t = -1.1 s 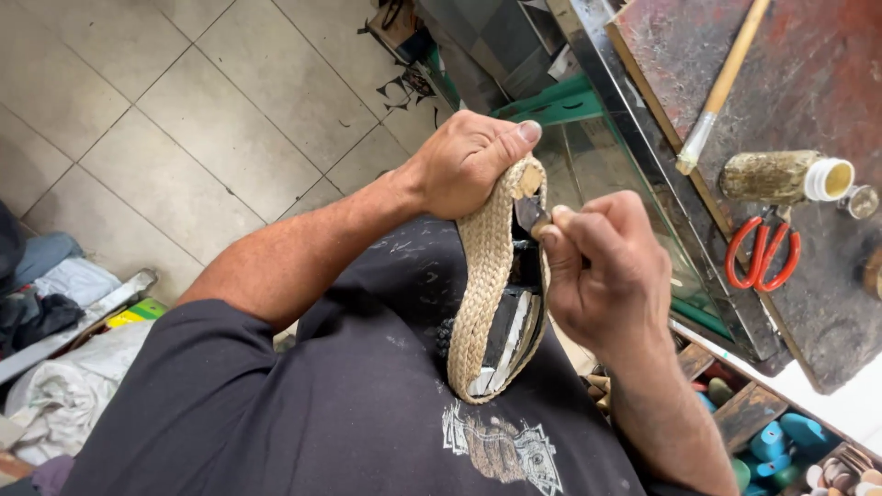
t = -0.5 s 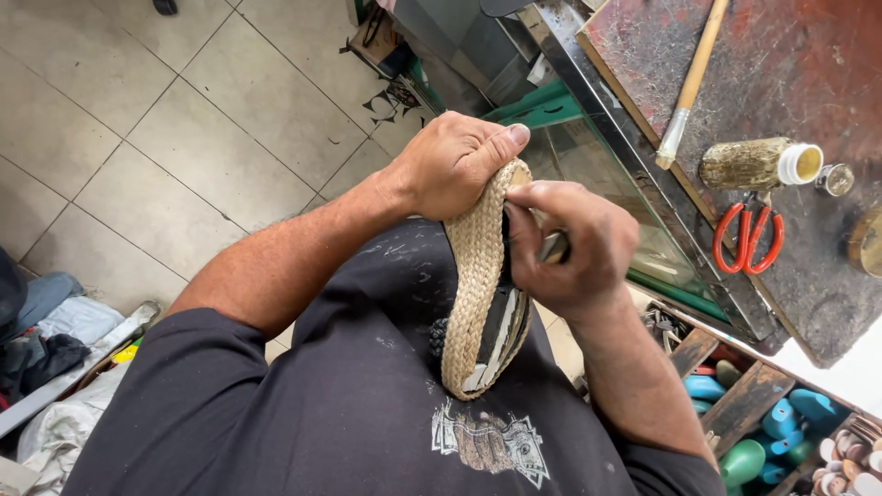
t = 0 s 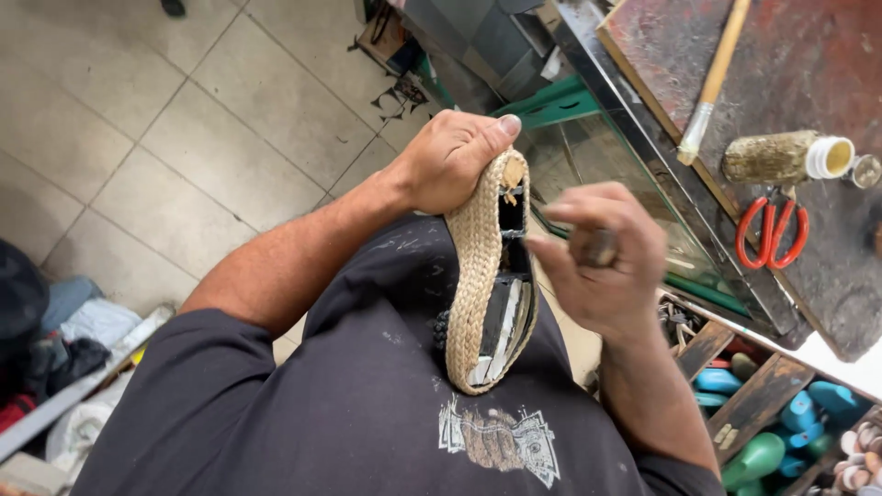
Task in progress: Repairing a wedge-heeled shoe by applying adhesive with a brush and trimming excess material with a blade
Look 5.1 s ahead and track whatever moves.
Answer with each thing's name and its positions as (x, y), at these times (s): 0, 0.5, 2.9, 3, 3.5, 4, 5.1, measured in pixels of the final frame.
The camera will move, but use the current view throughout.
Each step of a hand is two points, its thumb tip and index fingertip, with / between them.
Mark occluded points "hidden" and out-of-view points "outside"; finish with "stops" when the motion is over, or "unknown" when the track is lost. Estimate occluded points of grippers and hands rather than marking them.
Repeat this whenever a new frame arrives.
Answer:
woven wedge-heeled shoe: (489, 276) (475, 269) hidden (684, 288) outside (871, 329) (813, 312)
wooden-handled knife: (593, 247) (527, 191) hidden hidden hidden outside outside
right hand: (534, 228)/(561, 206) (508, 188)/(517, 176) unknown

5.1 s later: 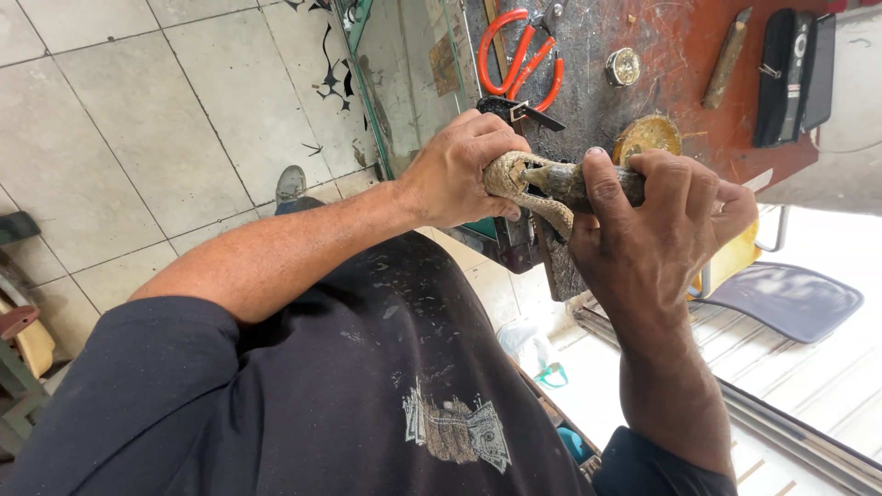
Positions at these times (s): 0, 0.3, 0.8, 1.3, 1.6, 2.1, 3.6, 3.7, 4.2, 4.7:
woven wedge-heeled shoe: (529, 190) (529, 191) (528, 191) (527, 190) (544, 203) (450, 242) (220, 163) (257, 183) (352, 212) (360, 225)
dark cylindrical metal tool: (586, 183) (580, 185) (579, 183) (571, 191) (765, 205) (755, 160) hidden (738, 146) stops
wooden-handled glue brush: hidden hidden hidden hidden hidden hidden hidden outside (599, 56) (599, 176)
left hand: (518, 220)/(528, 160) (515, 220)/(528, 162) (515, 219)/(528, 162) (517, 218)/(528, 162) (504, 220)/(519, 161) (394, 241)/(440, 178) outside/(255, 64) outside/(287, 71) (377, 42)/(364, 102) (387, 48)/(377, 109)
right hand: (609, 201)/(592, 156) (611, 206)/(587, 156) (606, 206)/(583, 154) (596, 216)/(589, 163) (719, 197)/(777, 171) (730, 148)/(788, 159) outside outside outside (582, 170)/(552, 147)

